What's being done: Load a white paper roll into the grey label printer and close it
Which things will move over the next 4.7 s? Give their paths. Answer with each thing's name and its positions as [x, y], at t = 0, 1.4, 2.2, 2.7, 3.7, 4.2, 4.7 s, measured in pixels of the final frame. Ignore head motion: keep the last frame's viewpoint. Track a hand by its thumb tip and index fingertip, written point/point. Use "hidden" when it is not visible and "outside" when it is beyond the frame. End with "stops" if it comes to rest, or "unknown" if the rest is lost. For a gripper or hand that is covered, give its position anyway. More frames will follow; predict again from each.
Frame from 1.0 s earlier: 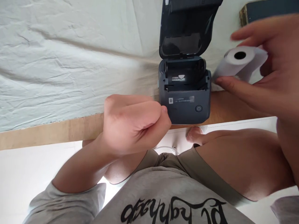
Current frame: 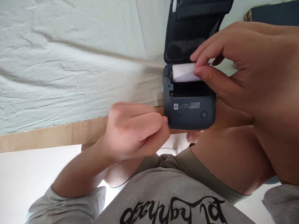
white paper roll with narrow core: [188, 72] [188, 88] [188, 88] [187, 95] [197, 101] [197, 100] [190, 84]
left hand: [156, 113]/[134, 142] [175, 109]/[166, 83] [176, 107]/[167, 83] [183, 128]/[182, 74] [189, 125]/[175, 85] [191, 133]/[173, 86] [181, 121]/[167, 84]

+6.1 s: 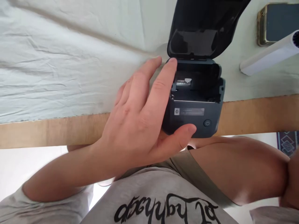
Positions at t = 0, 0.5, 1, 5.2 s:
white paper roll with wide core: [271, 55] [271, 55] [256, 60] [194, 110]
left hand: [194, 129]/[184, 67] [188, 123]/[180, 55] [186, 123]/[177, 71] [166, 126]/[191, 112]

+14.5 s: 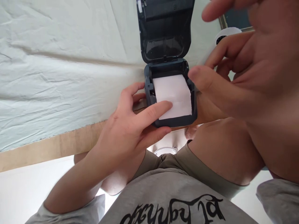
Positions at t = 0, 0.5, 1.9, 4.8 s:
white paper roll with narrow core: [171, 91] [176, 103] [175, 103] hidden
left hand: [164, 124]/[169, 106] [161, 123]/[169, 108] [164, 127]/[163, 89] unknown
right hand: [189, 64]/[183, 22] [201, 40]/[198, 67] [169, 84]/[206, 102] unknown

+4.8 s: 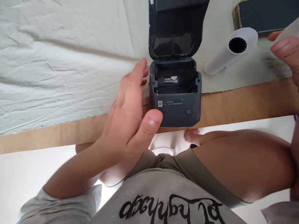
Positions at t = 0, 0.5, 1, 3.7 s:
white paper roll with wide core: [229, 53] [229, 53] [229, 53] [193, 55]

